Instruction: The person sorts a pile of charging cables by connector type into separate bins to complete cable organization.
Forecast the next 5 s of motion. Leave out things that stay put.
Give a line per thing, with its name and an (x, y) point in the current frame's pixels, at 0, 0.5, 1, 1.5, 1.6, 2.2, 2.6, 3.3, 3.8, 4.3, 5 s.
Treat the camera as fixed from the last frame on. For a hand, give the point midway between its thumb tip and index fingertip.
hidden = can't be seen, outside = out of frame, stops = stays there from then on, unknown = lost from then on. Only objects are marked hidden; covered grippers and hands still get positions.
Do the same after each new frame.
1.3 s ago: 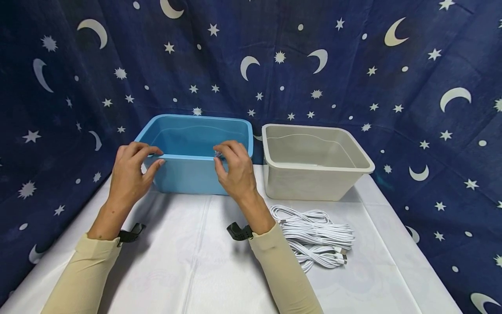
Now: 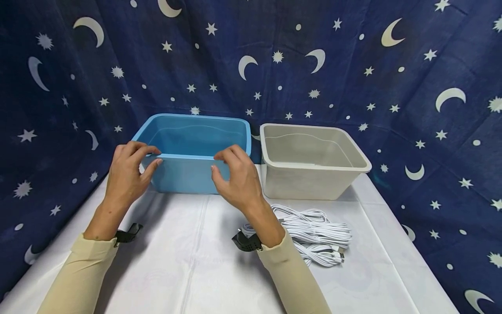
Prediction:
left hand: (159, 157) (158, 158) (159, 158) (168, 159) (172, 159) (194, 164) (213, 164) (244, 165) (268, 162) (284, 163) (286, 165)
right hand: (215, 163) (220, 171) (228, 181) (238, 187) (241, 188) (263, 198) (275, 206) (289, 218) (296, 227) (303, 234) (310, 238)

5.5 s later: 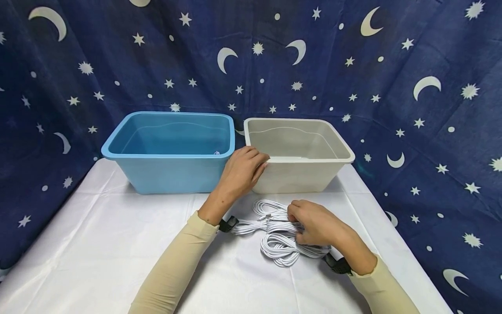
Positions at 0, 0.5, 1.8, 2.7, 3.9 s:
coiled white charging cable: (293, 227) (295, 224) (309, 210) (311, 181) (303, 154)
right hand: (299, 230) (297, 229) (298, 212) (307, 183) (306, 149)

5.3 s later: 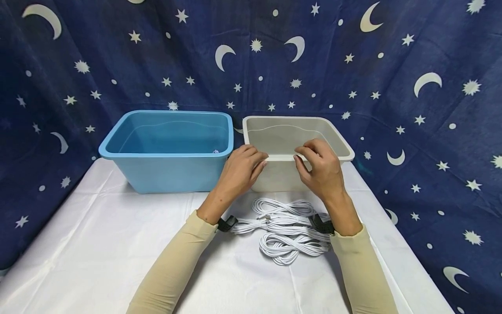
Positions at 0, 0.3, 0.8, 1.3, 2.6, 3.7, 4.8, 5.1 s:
coiled white charging cable: (300, 221) (300, 221) (300, 221) (300, 221) (299, 221) (295, 215) (293, 204) (295, 196)
right hand: (298, 153) (295, 162) (291, 177) (293, 191) (297, 221) (296, 217) (299, 201) (301, 196)

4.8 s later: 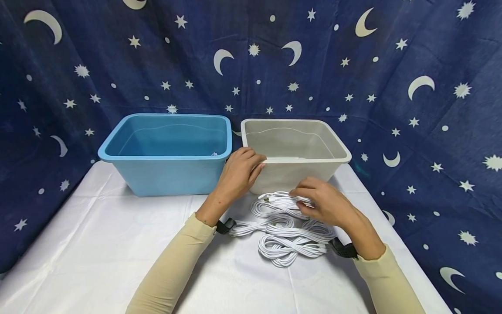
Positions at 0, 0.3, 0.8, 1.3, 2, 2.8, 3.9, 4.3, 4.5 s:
coiled white charging cable: (291, 205) (293, 197) (295, 187) (301, 172) (298, 153) (293, 155) hidden hidden hidden
right hand: (296, 202) (299, 197) (302, 190) (310, 175) (306, 153) (299, 153) (300, 167) (296, 172) (293, 173)

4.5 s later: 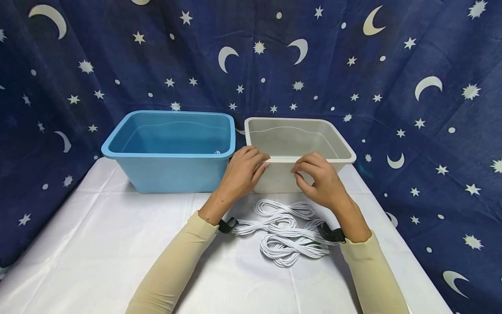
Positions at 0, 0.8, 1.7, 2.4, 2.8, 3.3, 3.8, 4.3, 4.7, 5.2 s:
right hand: (297, 174) (287, 197) (286, 218) (288, 221) (289, 221) (291, 213) (293, 212) stops

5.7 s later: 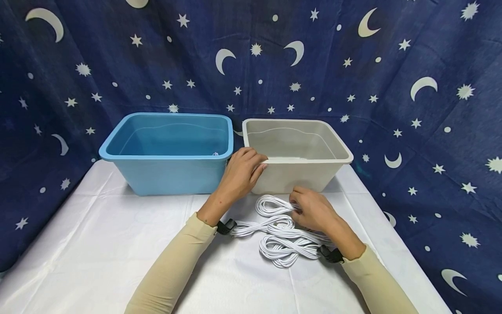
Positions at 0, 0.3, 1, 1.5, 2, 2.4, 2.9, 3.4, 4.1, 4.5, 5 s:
coiled white charging cable: (288, 207) (291, 203) (293, 197) (295, 191) (298, 182) (300, 175) (299, 164) (300, 154) (298, 149) (295, 153) hidden
right hand: (296, 210) (300, 206) (307, 201) (309, 193) (312, 184) (314, 176) (313, 166) (313, 154) (309, 148) (307, 150) (306, 153)

